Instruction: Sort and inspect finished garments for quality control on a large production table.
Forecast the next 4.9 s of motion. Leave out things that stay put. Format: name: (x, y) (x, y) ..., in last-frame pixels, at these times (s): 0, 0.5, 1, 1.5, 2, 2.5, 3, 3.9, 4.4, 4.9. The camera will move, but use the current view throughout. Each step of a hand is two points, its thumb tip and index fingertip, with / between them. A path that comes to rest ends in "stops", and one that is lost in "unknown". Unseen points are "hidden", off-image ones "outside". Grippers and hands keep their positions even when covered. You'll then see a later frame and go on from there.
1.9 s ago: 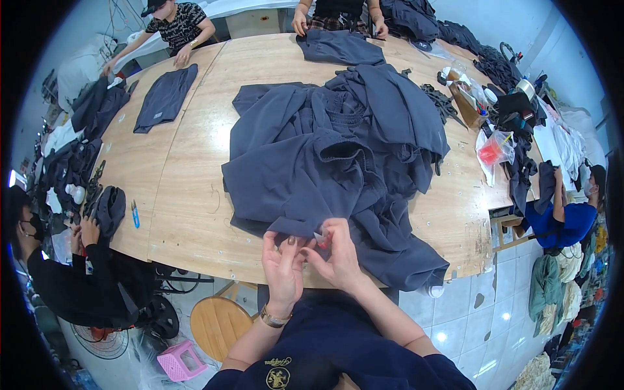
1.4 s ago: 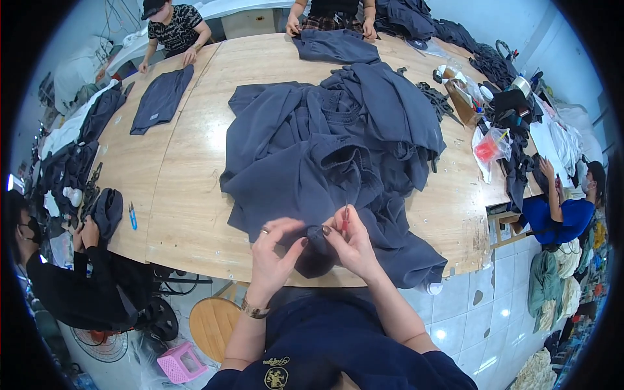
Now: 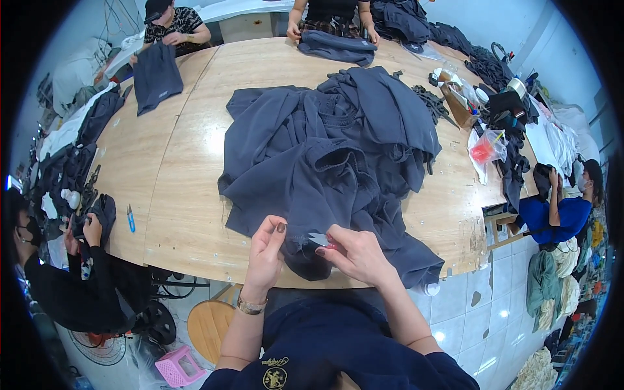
red-handled thread snips: (325, 241) (327, 235) (328, 242) (325, 241) (326, 241) (329, 233) (342, 209) (334, 223) (343, 206) (349, 200)
left hand: (282, 225)/(287, 227) (283, 222)/(288, 224) (296, 228)/(292, 219) (295, 227)/(289, 216) (300, 229)/(294, 216) (296, 226)/(296, 212) (299, 230)/(310, 223) (285, 218)/(290, 220) (314, 240)/(310, 227) (300, 222)/(302, 216)
right hand: (320, 251)/(338, 245) (319, 248)/(336, 243) (314, 246)/(309, 232) (319, 252)/(336, 242) (320, 251)/(336, 240) (310, 244)/(326, 238) (331, 223)/(328, 234) (326, 232)/(334, 229) (321, 217)/(322, 216) (326, 210)/(325, 211)

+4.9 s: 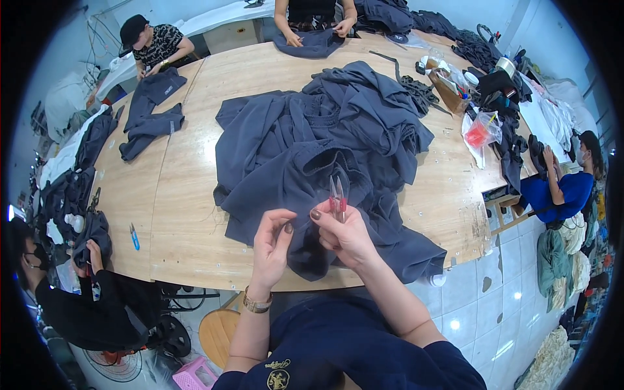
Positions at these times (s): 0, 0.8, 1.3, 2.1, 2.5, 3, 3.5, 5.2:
dark gray shorts: (295, 198) (303, 193) (304, 193) (304, 195) (302, 195) (300, 199) (275, 188) (297, 220)
red-handled thread snips: (338, 200) (315, 225) (311, 234) (313, 241) (329, 215) (344, 185) (388, 197) (333, 234)
left hand: (292, 226)/(294, 220) (280, 218)/(283, 219) (283, 220)/(287, 223) (300, 224)/(302, 231) (289, 211)/(295, 214) (302, 222)/(312, 230) (178, 224)/(189, 196) (314, 236)/(323, 230)
right hand: (316, 212)/(316, 213) (312, 235)/(326, 232) (308, 243)/(323, 237) (311, 251)/(327, 247) (314, 236)/(324, 226) (328, 204)/(337, 197) (360, 199)/(370, 199) (331, 245)/(345, 243)

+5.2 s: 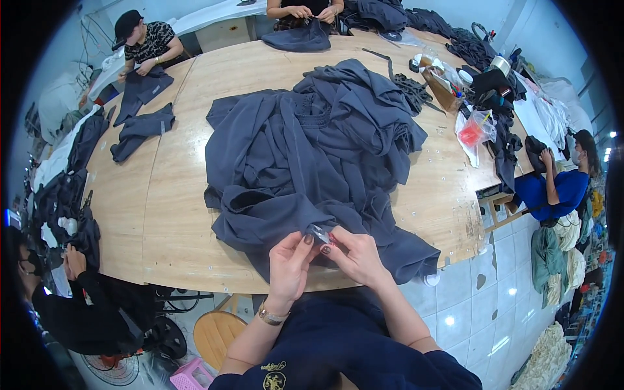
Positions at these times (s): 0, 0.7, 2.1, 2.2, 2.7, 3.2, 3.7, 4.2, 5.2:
dark gray shorts: (288, 222) (287, 221) (286, 221) (286, 221) (287, 221) (284, 220) (278, 223) (284, 234) (286, 240)
red-handled thread snips: (325, 236) (325, 236) (327, 236) (327, 236) (326, 238) (339, 217) (320, 225) (325, 194) (364, 215)
left hand: (305, 239)/(314, 232) (302, 237)/(311, 232) (300, 236)/(311, 229) (301, 238)/(311, 231) (302, 238)/(311, 230) (290, 233)/(301, 230) (268, 230)/(280, 225) (233, 221)/(231, 214) (230, 216)/(218, 205)
right hand: (323, 247)/(337, 245) (323, 247)/(336, 246) (318, 245)/(340, 244) (319, 244)/(340, 244) (320, 245)/(338, 245) (335, 224)/(337, 231) (307, 229)/(315, 215) (317, 204)/(314, 206) (345, 217)/(352, 217)

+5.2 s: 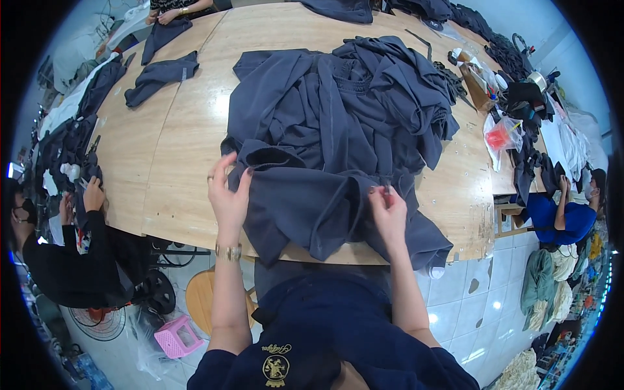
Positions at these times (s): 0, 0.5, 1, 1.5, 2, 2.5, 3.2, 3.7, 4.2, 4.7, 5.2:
dark gray shorts: (304, 205) (272, 184) (258, 189) (280, 183) (294, 187) (299, 187) (298, 189) (308, 185) (310, 181) stops
red-handled thread snips: (387, 192) (468, 184) (301, 151) (419, 178) (405, 182) (322, 197) (365, 191) (383, 183) (319, 191) (314, 194) (338, 186)
left hand: (247, 171)/(235, 157) (178, 163)/(170, 152) (217, 201)/(202, 174) (188, 208)/(181, 198) (248, 208)/(248, 216) (274, 207)/(289, 215) (267, 197)/(251, 170) (303, 203)/(308, 193) (284, 187)/(288, 183) (288, 186)/(291, 183) (288, 186)/(287, 166)
right hand: (368, 190)/(374, 192) (445, 168)/(444, 161) (289, 164)/(299, 144) (397, 176)/(398, 173) (390, 184)/(396, 176) (301, 198)/(303, 199) (342, 190)/(343, 198) (354, 182)/(347, 189) (319, 199)/(332, 199) (311, 204)/(331, 202) (317, 191)/(318, 194)

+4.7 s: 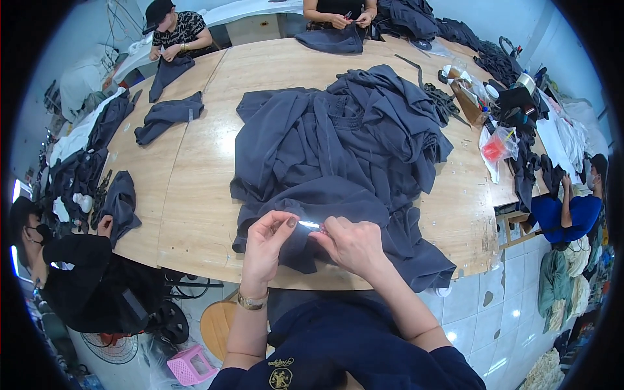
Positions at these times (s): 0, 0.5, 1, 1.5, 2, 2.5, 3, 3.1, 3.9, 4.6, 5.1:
dark gray shorts: (314, 213) (316, 214) (316, 214) (313, 216) (309, 226) (298, 228) (307, 230) (308, 228) (291, 225) (298, 226) (297, 223)
red-handled thread snips: (317, 227) (338, 219) (332, 232) (343, 216) (359, 248) (327, 210) (361, 210) (360, 210) (355, 223) (328, 247) (308, 249)
left hand: (293, 222)/(296, 218) (293, 222)/(291, 203) (298, 231)/(301, 212) (315, 245)/(303, 238) (240, 252)/(258, 242) (294, 250)/(290, 235) (302, 256)/(298, 247) (298, 254)/(296, 250) (203, 251)/(219, 229) (255, 245)/(263, 235) (258, 246)/(268, 231)
right hand: (315, 236)/(333, 233) (320, 224)/(321, 227) (322, 232)/(320, 223) (324, 222)/(327, 224) (343, 255)/(352, 257) (305, 225)/(323, 227) (330, 220)/(348, 224) (330, 219)/(348, 223) (340, 231)/(347, 227) (319, 262)/(332, 250) (302, 257)/(321, 254)

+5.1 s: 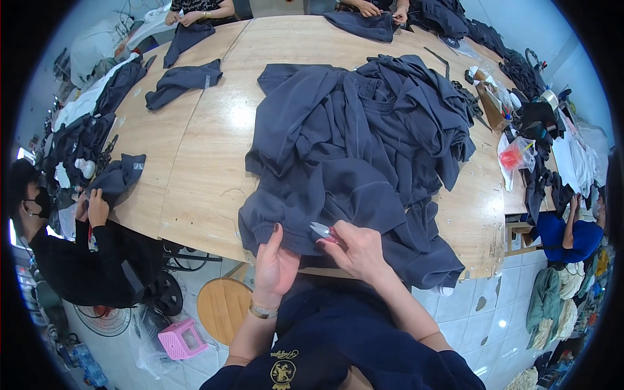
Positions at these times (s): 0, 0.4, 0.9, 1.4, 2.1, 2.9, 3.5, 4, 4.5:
red-handled thread snips: (328, 233) (321, 233) (363, 217) (347, 227) (334, 229) (351, 228) (334, 247) (338, 229) (349, 218)
left hand: (276, 225)/(287, 210) (278, 229)/(289, 214) (266, 226)/(263, 220) (267, 253)/(262, 249) (265, 240)/(277, 234) (289, 248)/(284, 229) (258, 248)/(266, 235) (270, 231)/(259, 215) (287, 220)/(281, 230)
right hand: (321, 242)/(341, 240) (316, 242)/(336, 240) (344, 224)/(362, 225) (336, 242)/(352, 233) (316, 239)/(330, 233) (327, 239)/(342, 234) (331, 259)/(334, 245) (330, 237)/(338, 230) (328, 232)/(335, 222)

